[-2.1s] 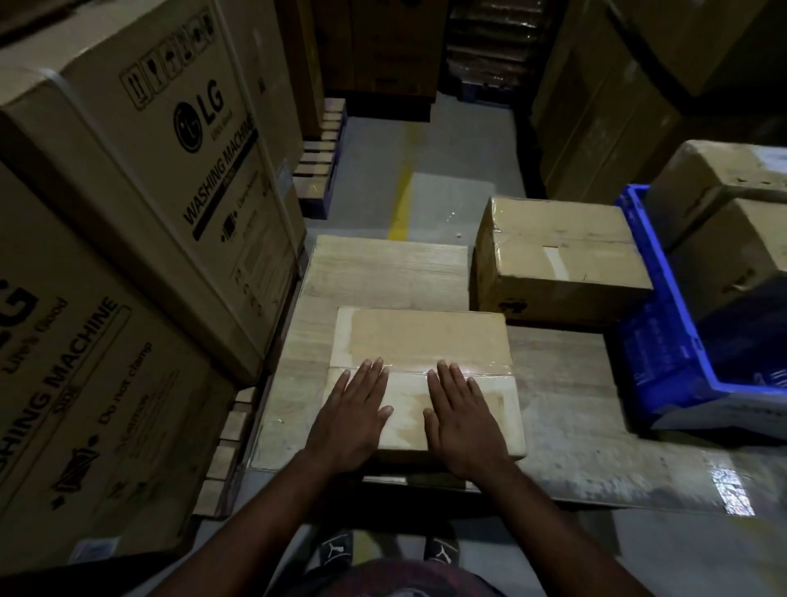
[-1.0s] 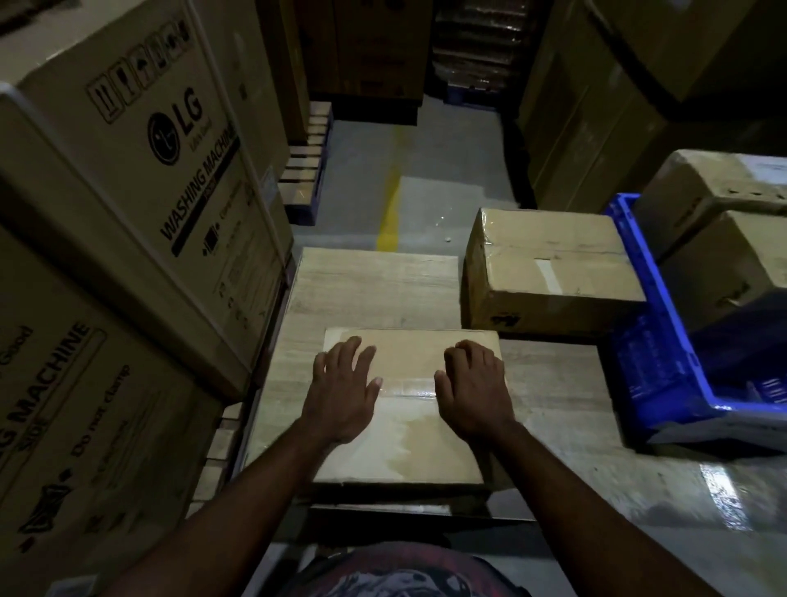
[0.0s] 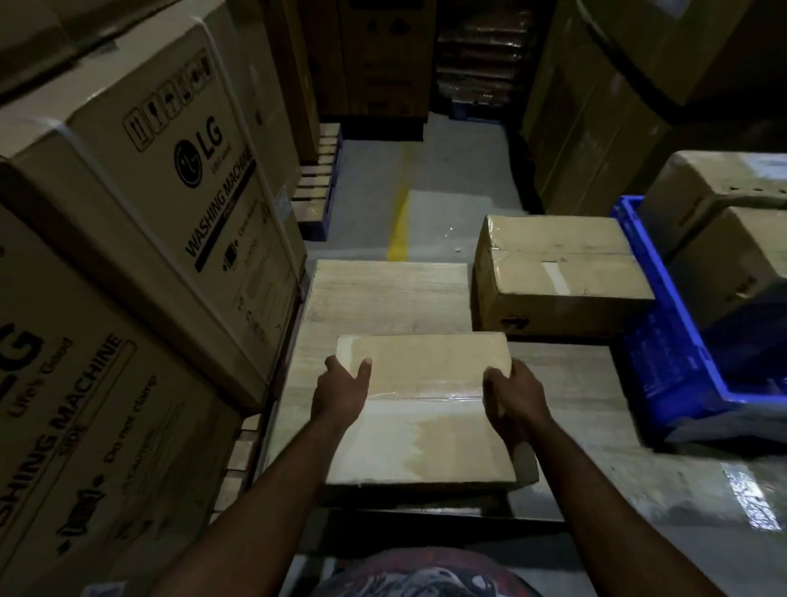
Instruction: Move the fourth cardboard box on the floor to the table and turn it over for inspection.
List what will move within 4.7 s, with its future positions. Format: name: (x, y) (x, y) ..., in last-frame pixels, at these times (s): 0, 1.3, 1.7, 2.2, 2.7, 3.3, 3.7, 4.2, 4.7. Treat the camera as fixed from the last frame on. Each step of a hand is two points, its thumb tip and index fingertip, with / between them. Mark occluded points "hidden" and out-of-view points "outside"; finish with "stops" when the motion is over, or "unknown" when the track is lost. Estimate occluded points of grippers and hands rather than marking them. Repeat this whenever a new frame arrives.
PICO cardboard box with white tape: (424, 409) (442, 395) (449, 386) (449, 386) (449, 386) (449, 386) (447, 389) (444, 385) (454, 374)
left hand: (369, 359)/(335, 364) (358, 388)/(329, 367) (381, 381)/(372, 337) (388, 375)/(379, 334) (426, 371)/(415, 327) (470, 369)/(450, 325) (460, 368)/(445, 329) (365, 371)/(331, 344) (391, 359)/(366, 330)
right hand: (492, 368)/(502, 362) (532, 404)/(556, 372) (402, 375)/(410, 335) (409, 366)/(422, 323) (447, 365)/(463, 327) (504, 352)/(510, 321) (520, 348)/(529, 321) (544, 362)/(543, 340) (485, 332)/(475, 304)

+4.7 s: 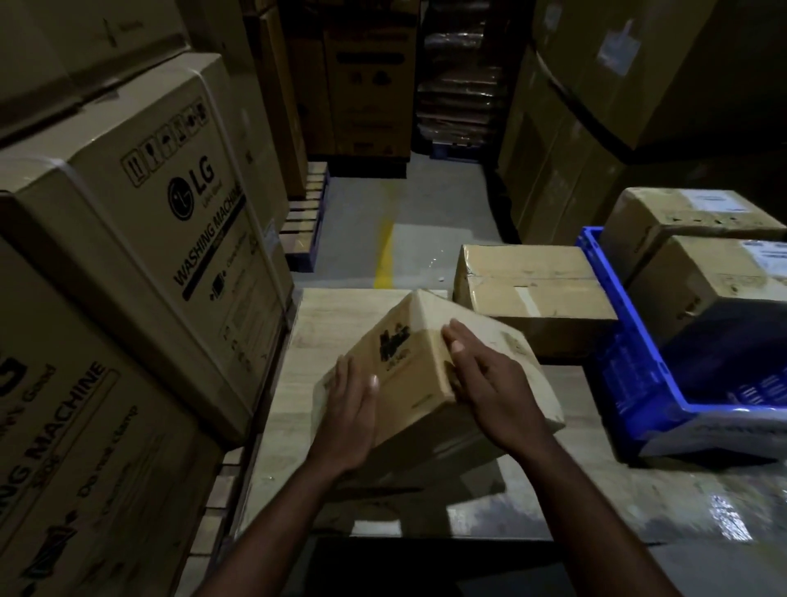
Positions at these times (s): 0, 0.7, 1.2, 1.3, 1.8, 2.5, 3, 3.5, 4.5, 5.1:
PICO cardboard box with white tape: (430, 388) (405, 395) (402, 389) (402, 389) (402, 389) (402, 389) (402, 389) (405, 389) (369, 387) (400, 413)
left hand: (371, 375)/(349, 349) (344, 378)/(332, 336) (358, 368)/(350, 324) (364, 368)/(358, 326) (366, 372)/(362, 329) (404, 365)/(395, 321) (433, 365)/(428, 323) (362, 365)/(330, 326) (301, 372)/(291, 312) (326, 412)/(313, 376)
right hand: (454, 345)/(446, 321) (454, 368)/(466, 349) (402, 366)/(401, 340) (385, 361)/(378, 333) (384, 360)/(376, 332) (430, 352)/(426, 312) (450, 348)/(453, 316) (472, 367)/(479, 331) (450, 379)/(460, 374) (471, 394)/(496, 369)

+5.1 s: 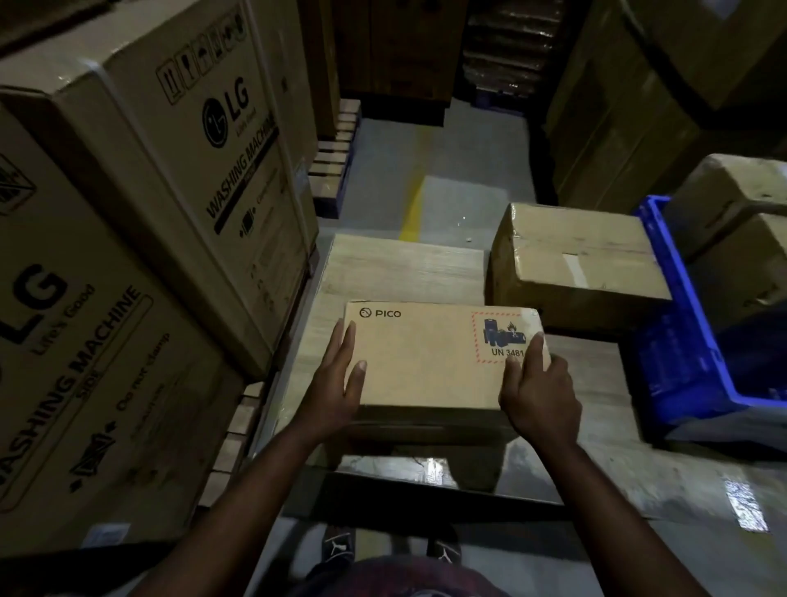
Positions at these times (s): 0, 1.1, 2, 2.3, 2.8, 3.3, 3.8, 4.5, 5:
PICO cardboard box with white tape: (437, 369) (445, 365) (445, 365) (445, 365) (446, 365) (463, 359) (498, 357) (446, 357) (444, 364)
left hand: (363, 360)/(351, 323) (384, 350)/(382, 313) (468, 344)/(464, 309) (466, 348)/(466, 315) (412, 350)/(396, 311) (392, 355)/(372, 325) (418, 356)/(397, 338) (414, 342)/(386, 287) (404, 367)/(392, 316)
right hand: (512, 359)/(541, 337) (411, 358)/(410, 325) (496, 355)/(496, 322) (499, 351)/(496, 322) (538, 349)/(536, 339) (572, 347)/(576, 318) (541, 323)/(546, 289) (527, 346)/(522, 327) (493, 353)/(510, 317)

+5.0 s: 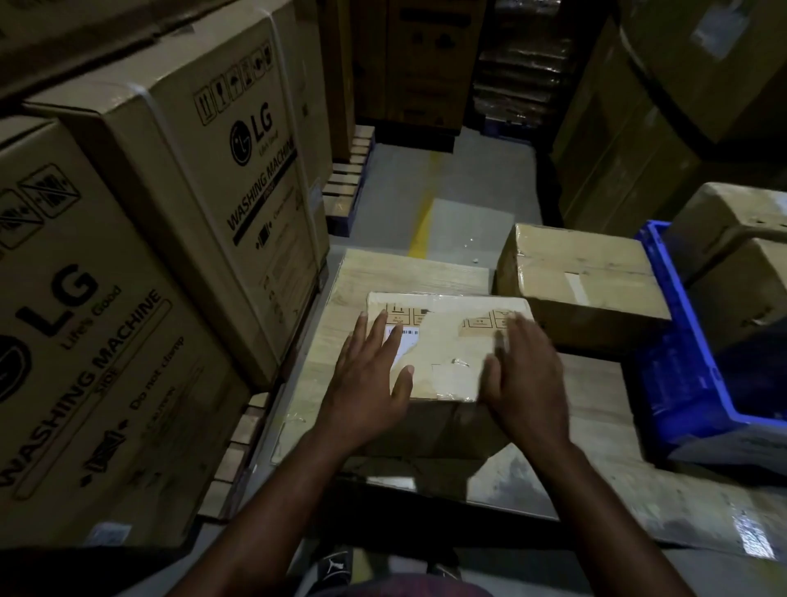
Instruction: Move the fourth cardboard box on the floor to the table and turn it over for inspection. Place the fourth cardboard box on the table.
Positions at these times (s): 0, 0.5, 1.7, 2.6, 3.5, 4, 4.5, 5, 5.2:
PICO cardboard box with white tape: (443, 369) (443, 369) (443, 369) (448, 347) (451, 381) (457, 380) (457, 381) (447, 396) (462, 417)
left hand: (409, 367)/(399, 321) (417, 356)/(410, 316) (433, 322)/(419, 279) (380, 281)/(396, 300) (416, 435)/(396, 418) (438, 433)/(430, 375) (438, 400)/(455, 326) (433, 370)/(427, 323) (433, 387)/(424, 350)
right hand: (494, 359)/(511, 326) (432, 348)/(429, 316) (489, 315)/(510, 279) (533, 289)/(508, 313) (513, 418)/(537, 414) (485, 423)/(517, 437) (462, 442)/(495, 429) (487, 448)/(505, 447) (518, 474)/(533, 464)

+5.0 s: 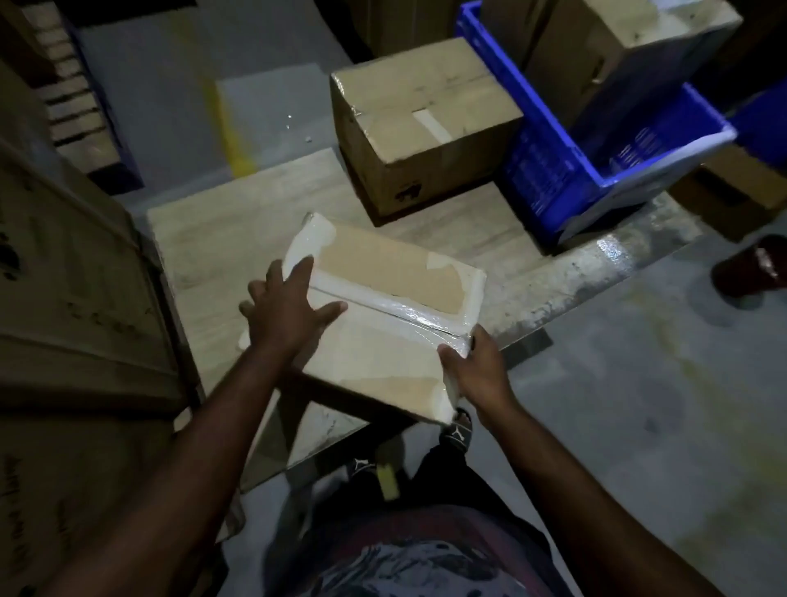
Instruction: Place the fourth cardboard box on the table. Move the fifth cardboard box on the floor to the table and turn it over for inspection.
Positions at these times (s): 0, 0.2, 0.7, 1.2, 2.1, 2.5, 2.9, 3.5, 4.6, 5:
PICO cardboard box with white tape: (375, 320) (400, 329) (472, 293) (508, 185) (444, 2) (436, 39) (437, 40) (440, 48) stops
left hand: (345, 303)/(308, 257) (357, 322)/(322, 289) (403, 293)/(393, 268) (469, 188)/(441, 160) outside (408, 25)/(384, 6) (411, 26)/(385, 11) (474, 203)/(475, 197) outside outside
right hand: (439, 346)/(450, 329) (473, 346)/(479, 327) (562, 301)/(564, 274) (614, 163)/(620, 124) outside outside outside (530, 201)/(513, 195) (663, 578)/(651, 584) outside

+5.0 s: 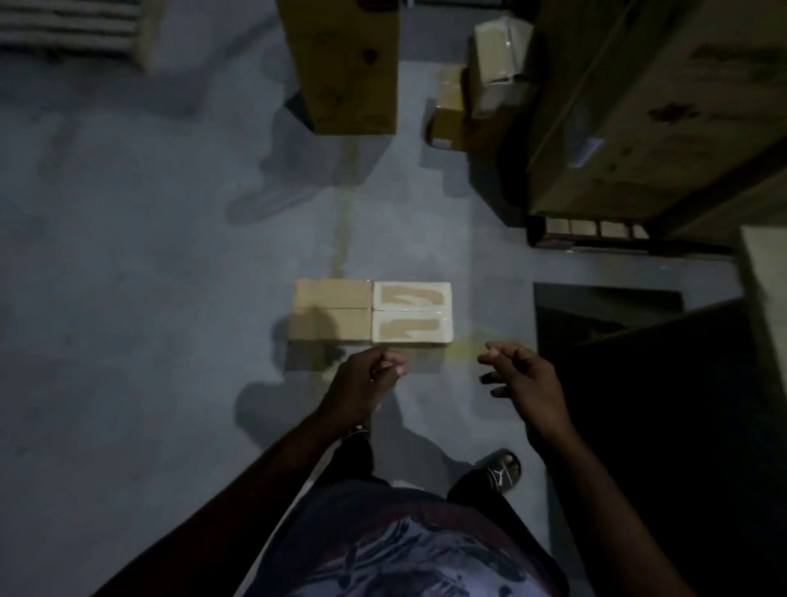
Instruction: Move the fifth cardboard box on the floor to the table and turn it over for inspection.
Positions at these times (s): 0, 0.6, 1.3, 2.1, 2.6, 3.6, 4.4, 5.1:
white-taped cardboard box with two brown patches: (412, 313) (412, 313) (412, 313) (416, 309) (436, 286) (628, 254) outside outside
left hand: (404, 368)/(404, 367) (363, 318)/(364, 319) (383, 304)/(379, 312) (383, 293)/(374, 286) (403, 273)/(395, 263) (560, 196)/(577, 162) outside outside
right hand: (491, 354)/(486, 349) (441, 289)/(436, 287) (445, 300)/(443, 301) (446, 332)/(446, 336) (464, 320)/(464, 325) (651, 368)/(664, 364) outside outside

